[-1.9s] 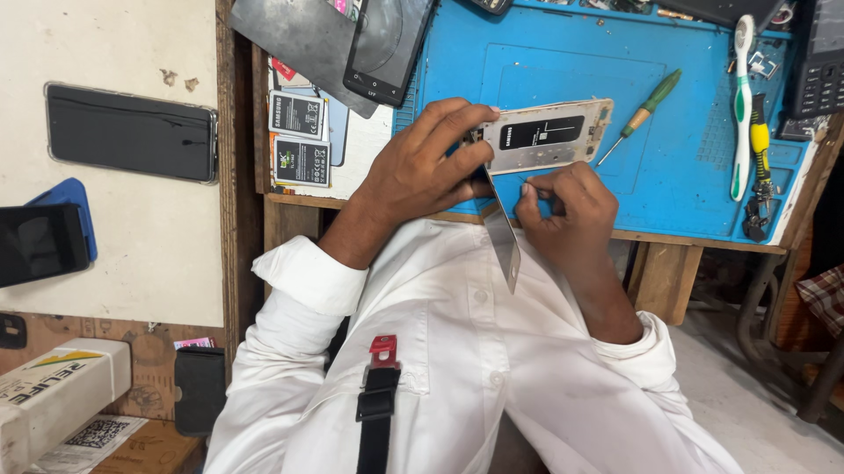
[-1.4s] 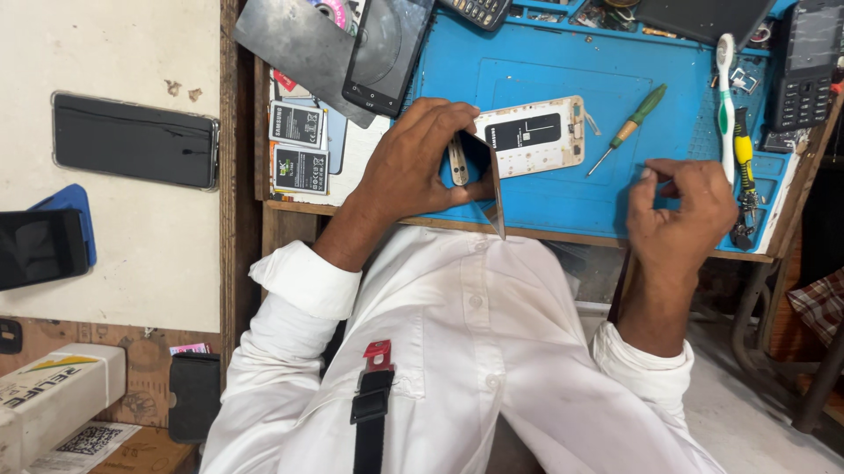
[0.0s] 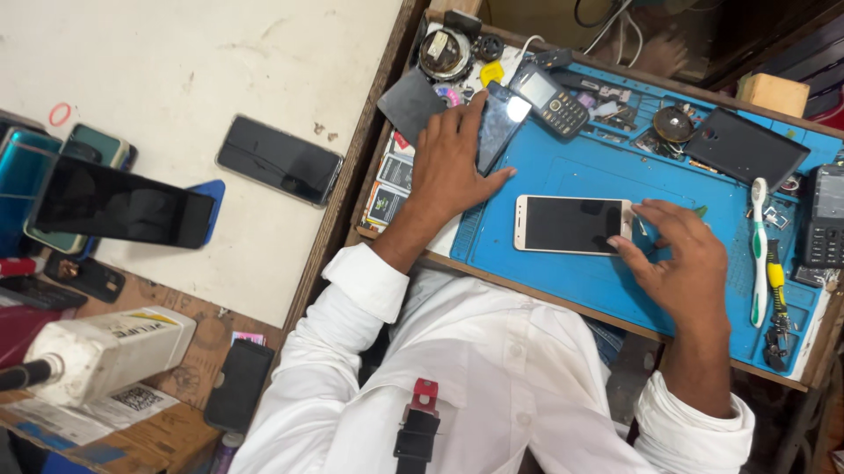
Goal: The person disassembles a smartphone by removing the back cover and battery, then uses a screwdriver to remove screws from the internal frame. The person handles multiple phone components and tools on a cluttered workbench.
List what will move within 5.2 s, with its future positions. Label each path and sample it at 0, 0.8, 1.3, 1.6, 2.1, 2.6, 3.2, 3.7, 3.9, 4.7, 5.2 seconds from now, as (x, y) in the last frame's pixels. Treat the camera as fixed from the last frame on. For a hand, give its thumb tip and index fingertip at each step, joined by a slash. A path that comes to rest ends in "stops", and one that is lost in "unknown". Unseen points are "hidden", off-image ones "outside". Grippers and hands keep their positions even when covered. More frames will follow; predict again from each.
black smartphone without back cover: (497, 129) (595, 176) (564, 149) (570, 160) (567, 157) (561, 161) (580, 178) (584, 180) stops
yellow and black screwdriver: (777, 282) (777, 282) (777, 282) (777, 282) (777, 282) (843, 265) (835, 213) (711, 195) (710, 197) (704, 205) (721, 221)
white charging cable: (525, 50) (655, 77) (624, 61) (601, 63) (599, 66) (602, 72) (640, 75) (641, 80) (640, 81) (644, 82) (650, 78)
left hand: (511, 172)/(480, 87) (587, 204)/(597, 138) (540, 137)/(608, 123) (580, 167)/(602, 126) (589, 158)/(587, 141) (568, 156)/(570, 142) (591, 183)/(601, 146) (596, 193)/(604, 145) stops
right hand: (613, 237)/(639, 211) (604, 210)/(609, 189) (755, 223)/(776, 222) (767, 234)/(785, 232) outside (829, 289)/outside (818, 214)/(840, 206) (688, 192)/(723, 184) (685, 193)/(723, 187) (677, 199)/(714, 197) (694, 212)/(731, 210)

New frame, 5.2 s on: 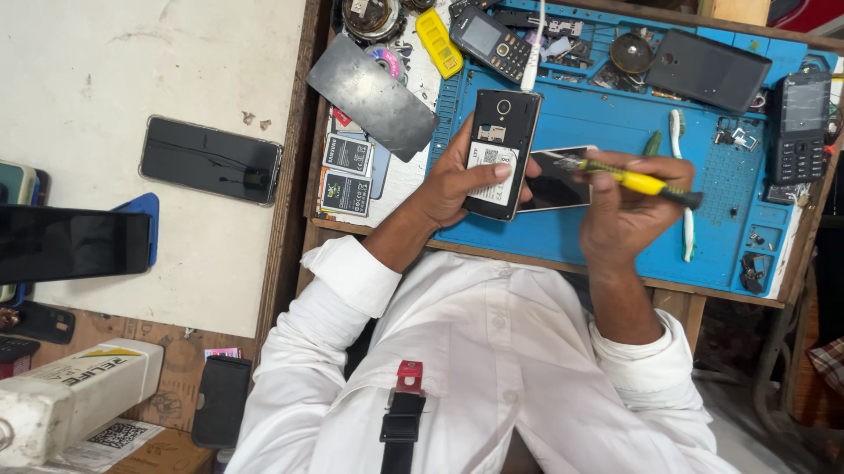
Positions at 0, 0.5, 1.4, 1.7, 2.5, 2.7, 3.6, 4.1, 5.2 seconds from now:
black smartphone without back cover: (500, 154) (489, 137) (507, 129) (502, 126) (498, 122) (495, 120) (495, 122) (463, 121) (506, 136)
yellow and black screwdriver: (629, 179) (667, 179) (650, 185) (577, 198) (540, 207) (527, 215) (531, 217) (606, 202) (632, 179)
white charging cable: (539, 37) (513, 20) (563, 29) (557, 24) (548, 27) (541, 25) (538, 24) (441, 11) (502, 22)
left hand: (507, 169)/(514, 119) (463, 124)/(499, 92) (522, 179)/(498, 84) (519, 173)/(494, 83) (517, 179)/(489, 80) (513, 176)/(489, 77) (512, 178)/(486, 79) (462, 136)/(489, 86) (479, 134)/(514, 106)
right hand: (604, 174)/(639, 165) (651, 168)/(675, 166) (633, 172)/(662, 169) (550, 184)/(568, 180) (521, 185)/(534, 183) (510, 191)/(522, 189) (513, 194)/(526, 193) (583, 185)/(601, 180) (608, 163)/(633, 159)

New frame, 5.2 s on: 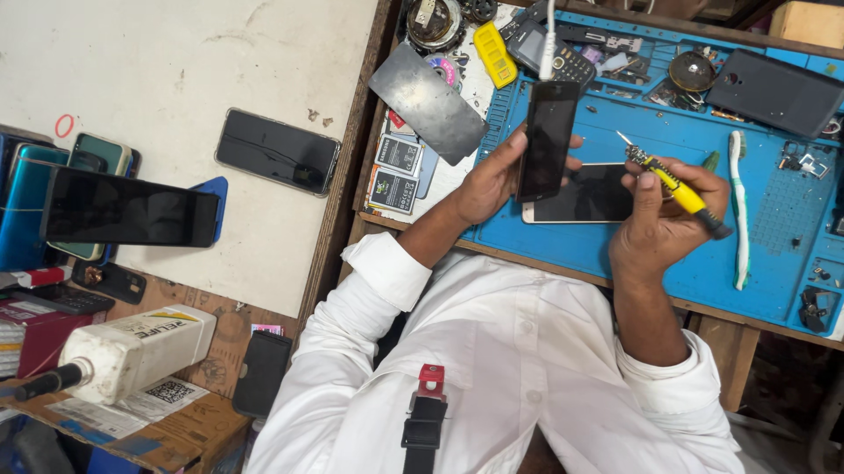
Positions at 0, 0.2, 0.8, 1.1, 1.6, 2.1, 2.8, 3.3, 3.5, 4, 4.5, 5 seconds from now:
black smartphone without back cover: (549, 141) (549, 136) (557, 152) (577, 154) (580, 141) (578, 138) (577, 140) (578, 139) (579, 141) stops
yellow and black screwdriver: (678, 188) (658, 200) (629, 199) (674, 207) (637, 236) (625, 219) (618, 223) (615, 228) (631, 229) (634, 223) (619, 227) (613, 235)
white charging cable: (551, 33) (553, 26) (497, 43) (490, 74) (491, 66) (501, 53) (509, 51) (508, 49) (505, 49) (503, 47) (513, 49) (516, 59)
left hand: (522, 138)/(559, 113) (523, 133)/(555, 101) (546, 184)/(562, 104) (574, 200)/(571, 110) (593, 170)/(561, 105) (592, 173)/(561, 107) (593, 172)/(559, 110) (591, 171)/(559, 108) (591, 169)/(557, 109) (589, 167)/(557, 114) (593, 176)/(560, 116) (595, 182)/(559, 115)
right hand: (652, 171)/(679, 168) (636, 180)/(663, 180) (605, 178)/(607, 165) (665, 194)/(693, 166) (615, 207)/(628, 198) (603, 190)/(610, 184) (598, 190)/(606, 187) (599, 195)/(606, 193) (612, 198)/(619, 192) (608, 193)/(618, 187) (602, 195)/(610, 191) (596, 203)/(603, 199)

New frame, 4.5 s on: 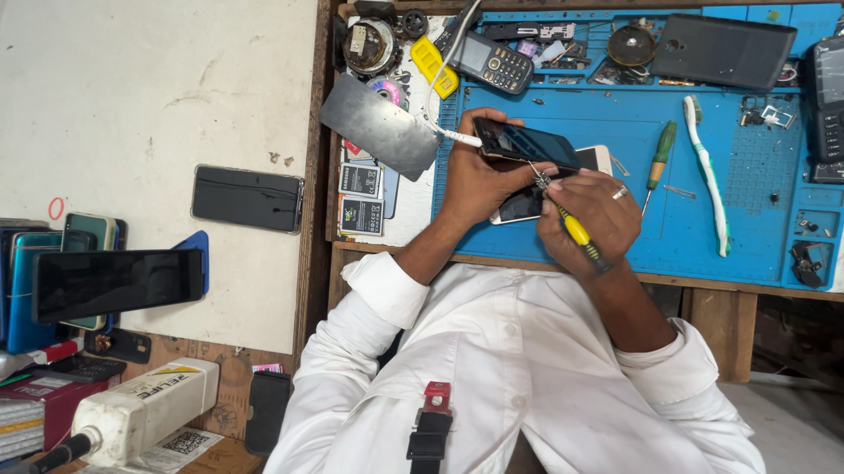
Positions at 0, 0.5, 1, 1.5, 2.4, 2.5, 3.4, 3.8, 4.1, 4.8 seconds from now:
yellow and black screwdriver: (571, 222) (570, 230) (573, 228) (585, 221) (588, 213) (589, 213) (584, 216) stops
left hand: (547, 173)/(504, 121) (551, 179)/(503, 121) (551, 179)/(502, 121) (523, 161)/(504, 113) stops

